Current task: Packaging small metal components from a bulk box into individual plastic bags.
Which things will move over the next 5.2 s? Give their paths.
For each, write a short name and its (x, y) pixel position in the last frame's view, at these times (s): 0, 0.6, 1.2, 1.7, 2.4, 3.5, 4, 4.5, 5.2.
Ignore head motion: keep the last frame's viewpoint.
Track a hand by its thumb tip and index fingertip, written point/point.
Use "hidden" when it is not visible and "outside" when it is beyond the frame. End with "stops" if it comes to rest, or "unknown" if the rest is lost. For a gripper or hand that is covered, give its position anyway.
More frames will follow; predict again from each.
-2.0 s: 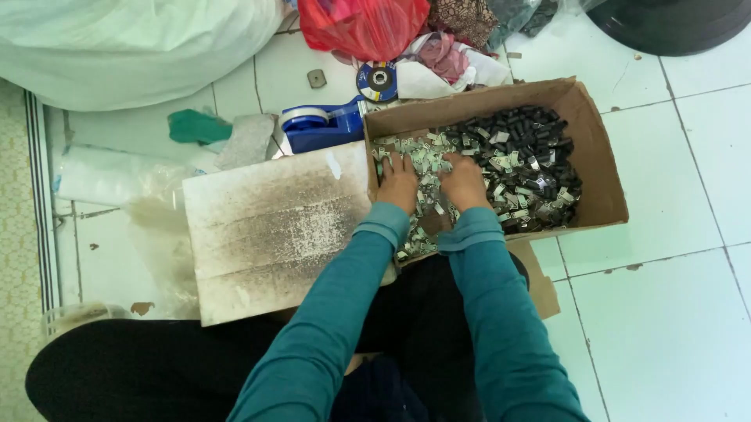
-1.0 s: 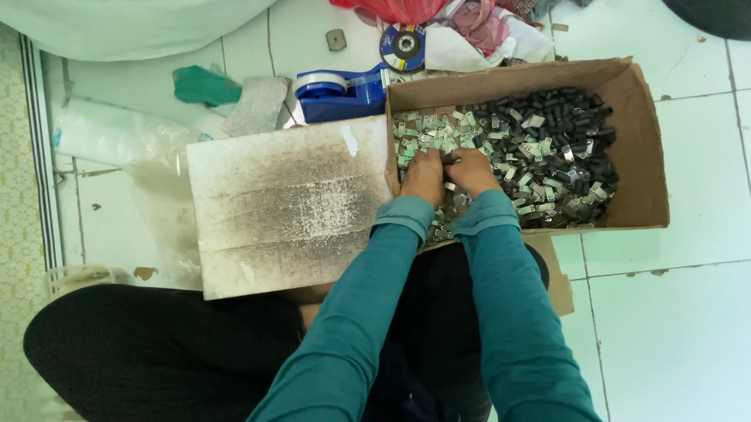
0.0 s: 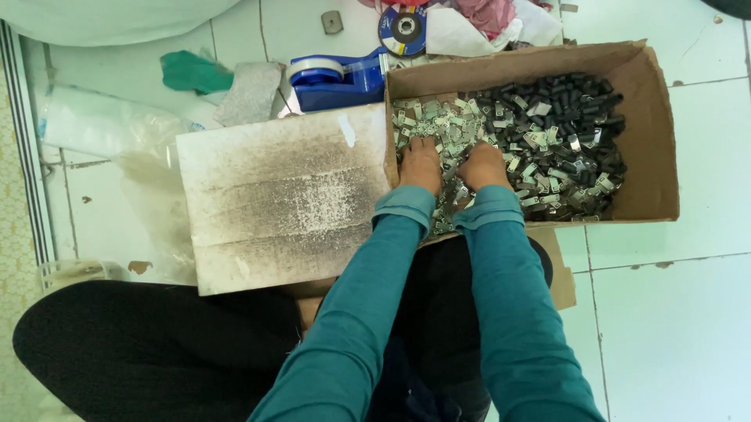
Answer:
thin perforated metal plate: hidden hidden (457, 133) (438, 135) (351, 192) (317, 175) stops
left hand: (428, 164)/(426, 147) (430, 165)/(427, 158) (439, 135)/(440, 133) (431, 147)/(433, 140) (349, 198)/(356, 184) (429, 182)/(425, 173) (428, 151)/(447, 133) (415, 127)/(428, 103) (416, 127)/(430, 103)
right hand: (469, 167)/(473, 158) (458, 164)/(455, 168) (464, 148)/(460, 132) (448, 134)/(445, 119) (427, 147)/(420, 134) (455, 148)/(450, 134) (473, 140)/(463, 131) (425, 182)/(431, 149) (466, 148)/(459, 138)

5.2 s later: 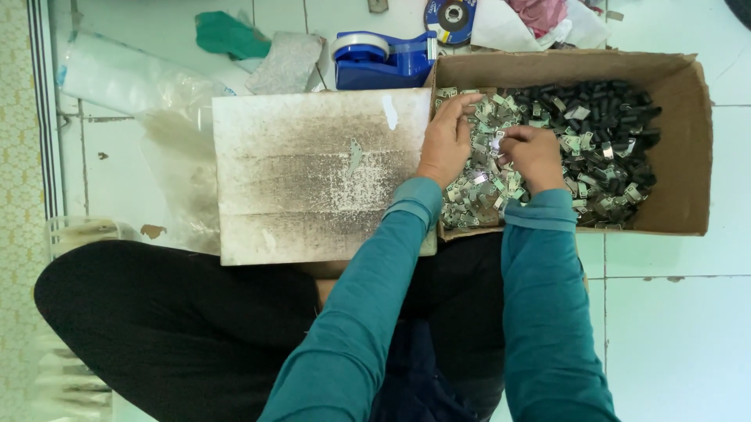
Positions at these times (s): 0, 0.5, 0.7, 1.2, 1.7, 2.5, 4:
thin perforated metal plate: hidden hidden hidden hidden (483, 136) (419, 152) (342, 156)
left hand: (461, 117)/(480, 94) (460, 120)/(480, 99) (462, 120)/(482, 100) (459, 122)/(480, 100) (458, 124)/(477, 102) (400, 165)/(412, 154) (453, 135)/(467, 121)
right hand: (504, 144)/(498, 134) (480, 149)/(480, 144) (478, 152)/(477, 132) (471, 150)/(471, 139) (486, 140)/(484, 132) (428, 159)/(419, 146) (464, 167)/(461, 152)

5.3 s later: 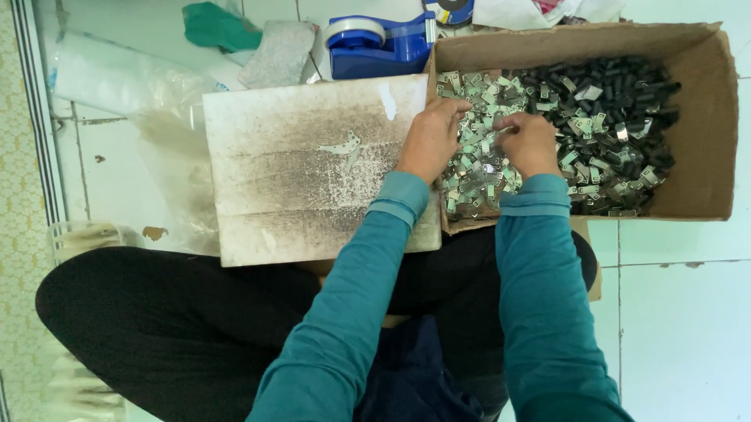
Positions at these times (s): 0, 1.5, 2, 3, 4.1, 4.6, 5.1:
thin perforated metal plate: (498, 131) (330, 165) (335, 168) (335, 168) (335, 168) hidden hidden
thin perforated metal plate: hidden hidden hidden hidden (482, 140) (388, 165) (345, 162)
left hand: (458, 120)/(473, 108) (317, 168)/(326, 146) (472, 151)/(488, 140) (470, 129)/(481, 123) (474, 119)/(481, 105) (378, 166)/(381, 151) (422, 156)/(438, 143)
right hand: (502, 139)/(495, 128) (394, 155)/(383, 134) (475, 206)/(466, 199) (459, 204)/(452, 200) (482, 144)/(481, 140) (389, 173)/(388, 166) (542, 126)/(540, 113)

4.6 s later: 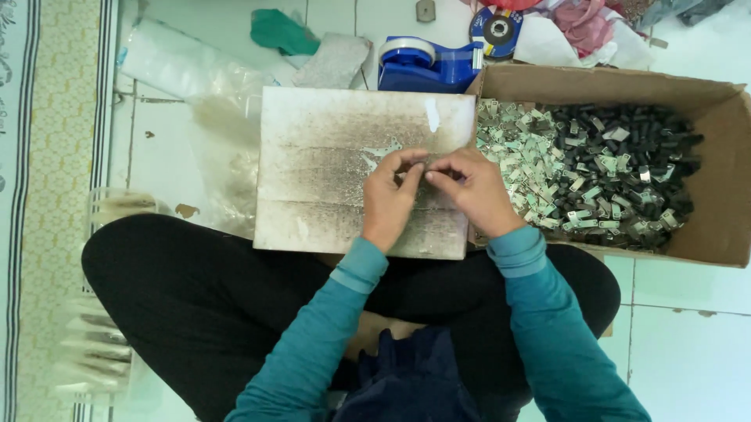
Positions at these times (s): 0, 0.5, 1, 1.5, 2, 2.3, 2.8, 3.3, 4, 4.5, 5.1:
thin perforated metal plate: (422, 171) (382, 163) (382, 163) (382, 163) hidden hidden hidden hidden hidden hidden hidden
thin perforated metal plate: hidden hidden hidden hidden (536, 172) (524, 162) (389, 163) (386, 162) hidden hidden hidden
left hand: (421, 165)/(426, 151) (462, 162)/(479, 151) (505, 181)/(511, 170) (506, 177)/(511, 163) (508, 173)/(519, 148) (512, 154)/(514, 139) (367, 168)/(372, 153) (502, 170)/(520, 163) (499, 143)/(512, 136) (506, 138)/(517, 134) (488, 144)/(487, 136)
right hand: (429, 175)/(429, 168) (576, 150)/(575, 138) (567, 189)/(555, 187) (534, 175)/(541, 167) (542, 172)/(542, 163) (536, 167)/(534, 157) (432, 172)/(424, 157) (539, 174)/(527, 164) (488, 203)/(490, 205) (489, 190)/(498, 195) (482, 150)/(484, 159)

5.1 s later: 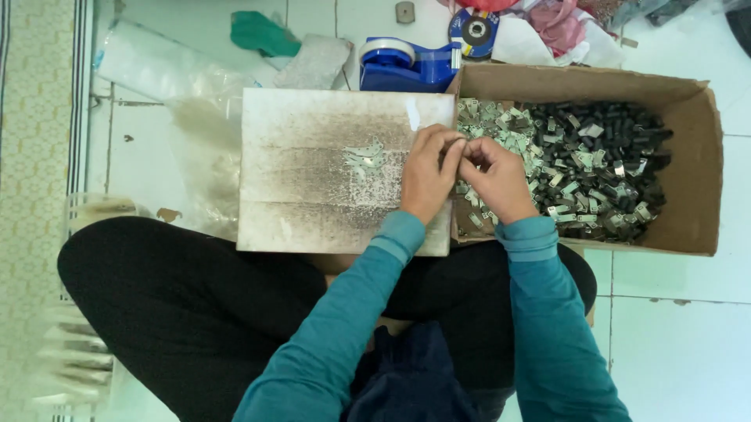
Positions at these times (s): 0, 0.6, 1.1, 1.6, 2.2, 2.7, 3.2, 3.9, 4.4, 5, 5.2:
thin perforated metal plate: (462, 141) (370, 162) hidden hidden hidden hidden hidden hidden hidden hidden hidden
thin perforated metal plate: hidden hidden hidden hidden hidden hidden (504, 175) (392, 164) (368, 163) hidden hidden
left hand: (462, 144)/(461, 136) (440, 162)/(453, 145) (473, 189)/(474, 186) (488, 173)/(496, 174) (470, 154)/(492, 124) (473, 155)/(492, 132) (490, 150)/(496, 136) (388, 164)/(386, 144) (476, 195)/(494, 178) (479, 216)/(462, 216) (480, 210)/(471, 214)
right hand: (457, 149)/(459, 158) (492, 138)/(489, 132) (542, 196)/(524, 194) (557, 189)/(540, 191) (516, 218)/(501, 228) (499, 212)/(509, 207) (503, 175)/(505, 172) (402, 175)/(399, 172) (505, 152)/(504, 138) (492, 164)/(478, 156) (465, 156)/(462, 140)

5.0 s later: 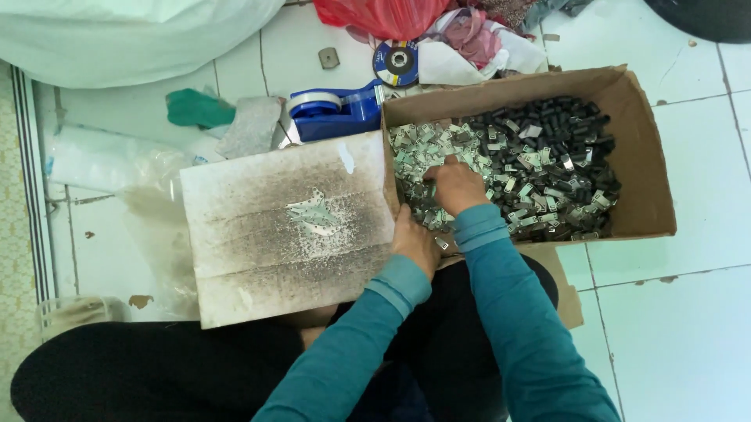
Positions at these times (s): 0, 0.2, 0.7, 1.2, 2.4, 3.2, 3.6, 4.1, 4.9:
left hand: (434, 242)/(421, 243) (432, 237)/(427, 240) (433, 234)/(430, 236) (429, 233)/(431, 235) (380, 210)/(398, 194) (432, 219)/(431, 187) (438, 221)/(442, 212) (434, 198)/(433, 193) (430, 164)/(425, 163)
right hand: (440, 184)/(427, 178) (412, 183)/(406, 167) (441, 165)/(439, 164) (411, 179)/(415, 174) (442, 153)/(436, 142) (461, 166)/(446, 162) (449, 165)/(450, 154) (446, 168)/(450, 153) (441, 178)/(432, 166)

